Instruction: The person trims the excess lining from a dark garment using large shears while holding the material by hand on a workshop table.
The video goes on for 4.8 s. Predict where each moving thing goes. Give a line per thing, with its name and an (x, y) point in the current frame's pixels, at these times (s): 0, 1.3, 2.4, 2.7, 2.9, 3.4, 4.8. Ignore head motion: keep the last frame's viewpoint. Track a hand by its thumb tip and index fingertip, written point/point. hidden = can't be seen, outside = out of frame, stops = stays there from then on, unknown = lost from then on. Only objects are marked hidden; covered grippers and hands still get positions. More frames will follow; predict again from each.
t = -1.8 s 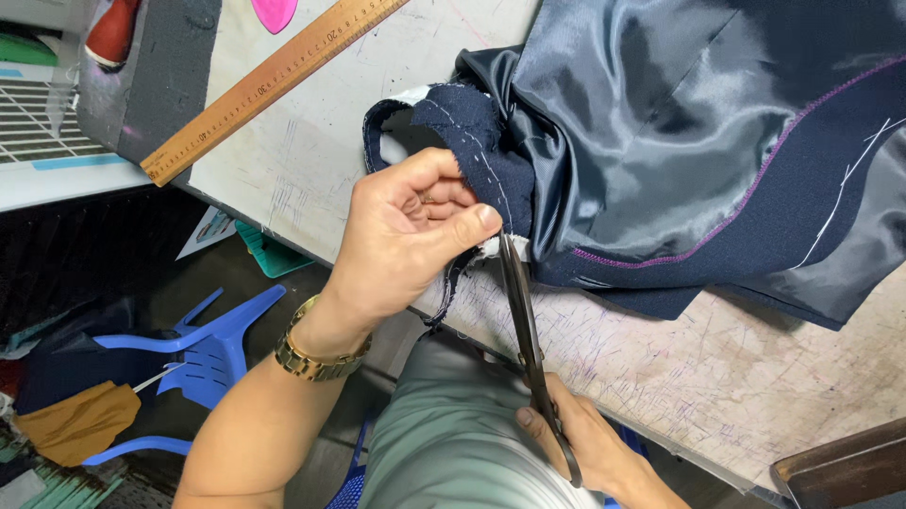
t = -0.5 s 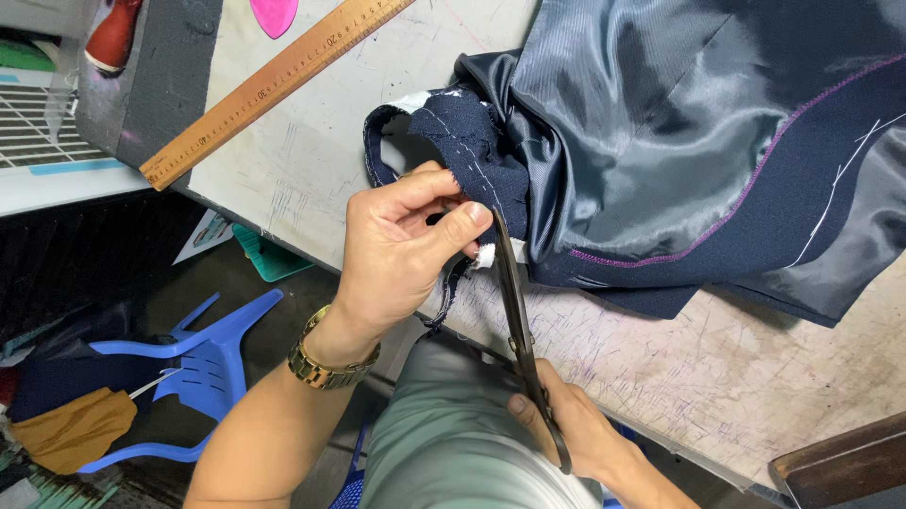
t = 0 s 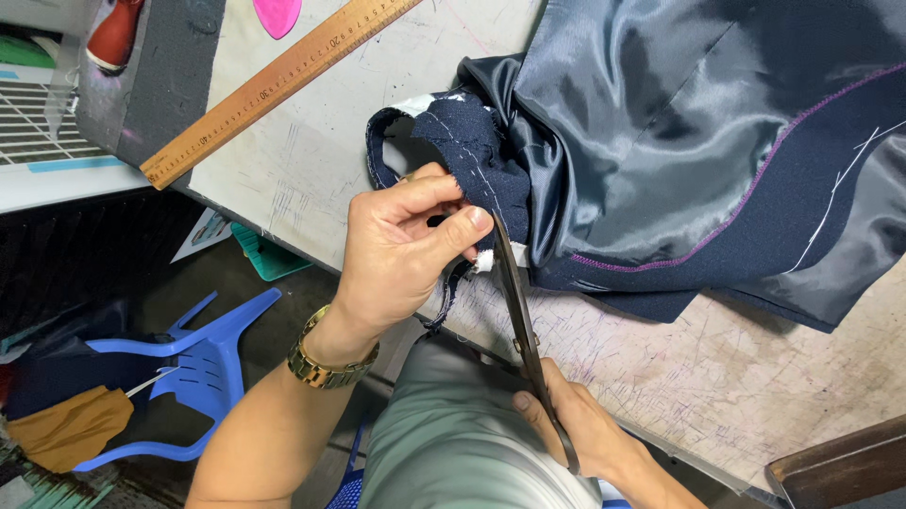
large tailor's shears: (528, 348) (535, 336) (548, 333) (547, 333) (546, 333) (721, 295) (541, 363)
dark navy lined garment: (668, 153) (684, 130) (685, 127) (682, 127) (684, 128) (733, 113) (692, 93)
left hand: (489, 216)/(492, 199) (466, 134)/(442, 146) (479, 162)/(450, 176) (474, 164)/(448, 177) (473, 163)/(452, 170) (450, 208)/(475, 229) (437, 210)/(436, 218)
right hand: (520, 397)/(521, 382) (524, 388)/(542, 389) (541, 395)/(557, 390) (540, 391)/(552, 384) (543, 395)/(562, 392) (628, 349)/(629, 332) (554, 438)/(554, 429)

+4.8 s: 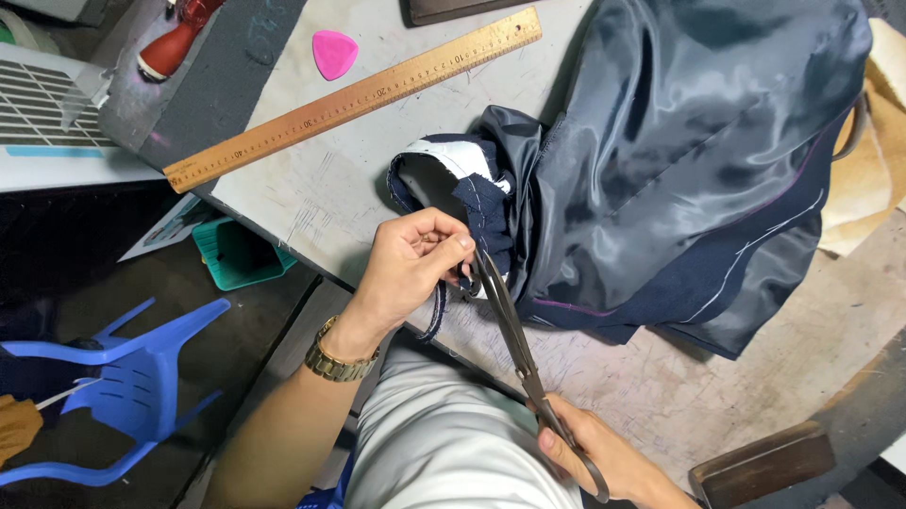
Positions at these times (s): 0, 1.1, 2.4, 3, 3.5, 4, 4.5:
large tailor's shears: (528, 373) (516, 343) (524, 331) (527, 328) (528, 327) (529, 322) (561, 323)
dark navy lined garment: (665, 184) (668, 180) (658, 160) (658, 153) (649, 151) (646, 145) (657, 132)
left hand: (472, 242)/(470, 247) (479, 189)/(476, 201) (476, 190)/(479, 200) (465, 178)/(476, 193) (461, 178)/(469, 195) (459, 177)/(469, 194) (471, 51)/(460, 81)
right hand: (540, 435)/(535, 430) (517, 402)/(523, 399) (528, 386)/(536, 385) (528, 380)/(540, 382) (528, 380)/(536, 377) (529, 377)/(540, 375) (555, 384)/(556, 377)

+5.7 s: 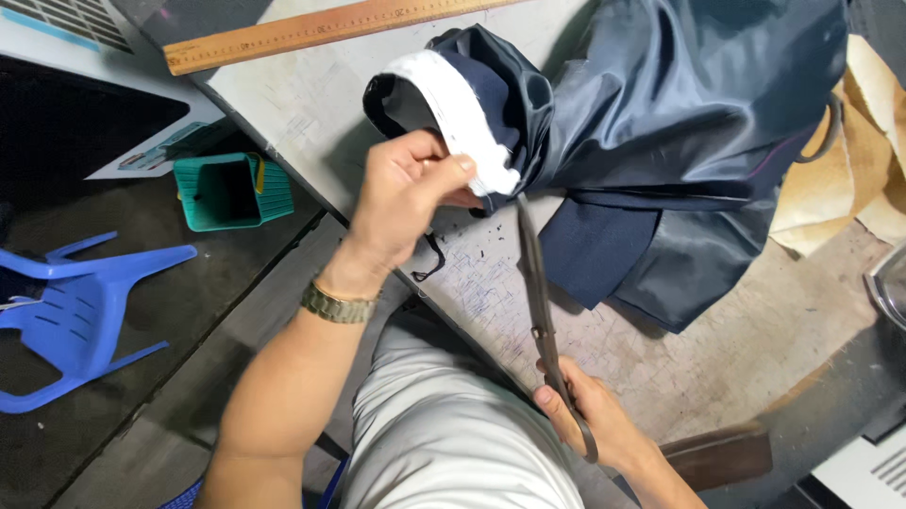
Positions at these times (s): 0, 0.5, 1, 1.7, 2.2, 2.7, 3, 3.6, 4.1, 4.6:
large tailor's shears: (542, 331) (526, 325) (526, 309) (528, 303) (529, 299) (529, 295) (533, 293) (526, 293) (677, 337) (710, 342)
dark navy lined garment: (665, 134) (661, 136) (664, 131) (669, 126) (667, 122) (665, 121) (666, 119) (663, 115) (660, 126) (660, 126)
left hand: (476, 165)/(475, 174) (471, 161)/(465, 171) (471, 156)/(468, 168) (475, 143)/(476, 163) (467, 122)/(464, 156) (466, 132)/(464, 162) (453, 122)/(466, 158) (449, 129)/(449, 169) (385, 240)/(393, 219) (394, 153)/(366, 85)
right hand: (539, 393)/(538, 382) (537, 386)/(543, 384) (535, 367)/(547, 367) (537, 354)/(539, 352) (540, 351)/(550, 352) (541, 345)/(554, 345) (542, 345)/(552, 342) (544, 348)/(560, 340) (630, 377)/(626, 386) (655, 363)/(670, 405)

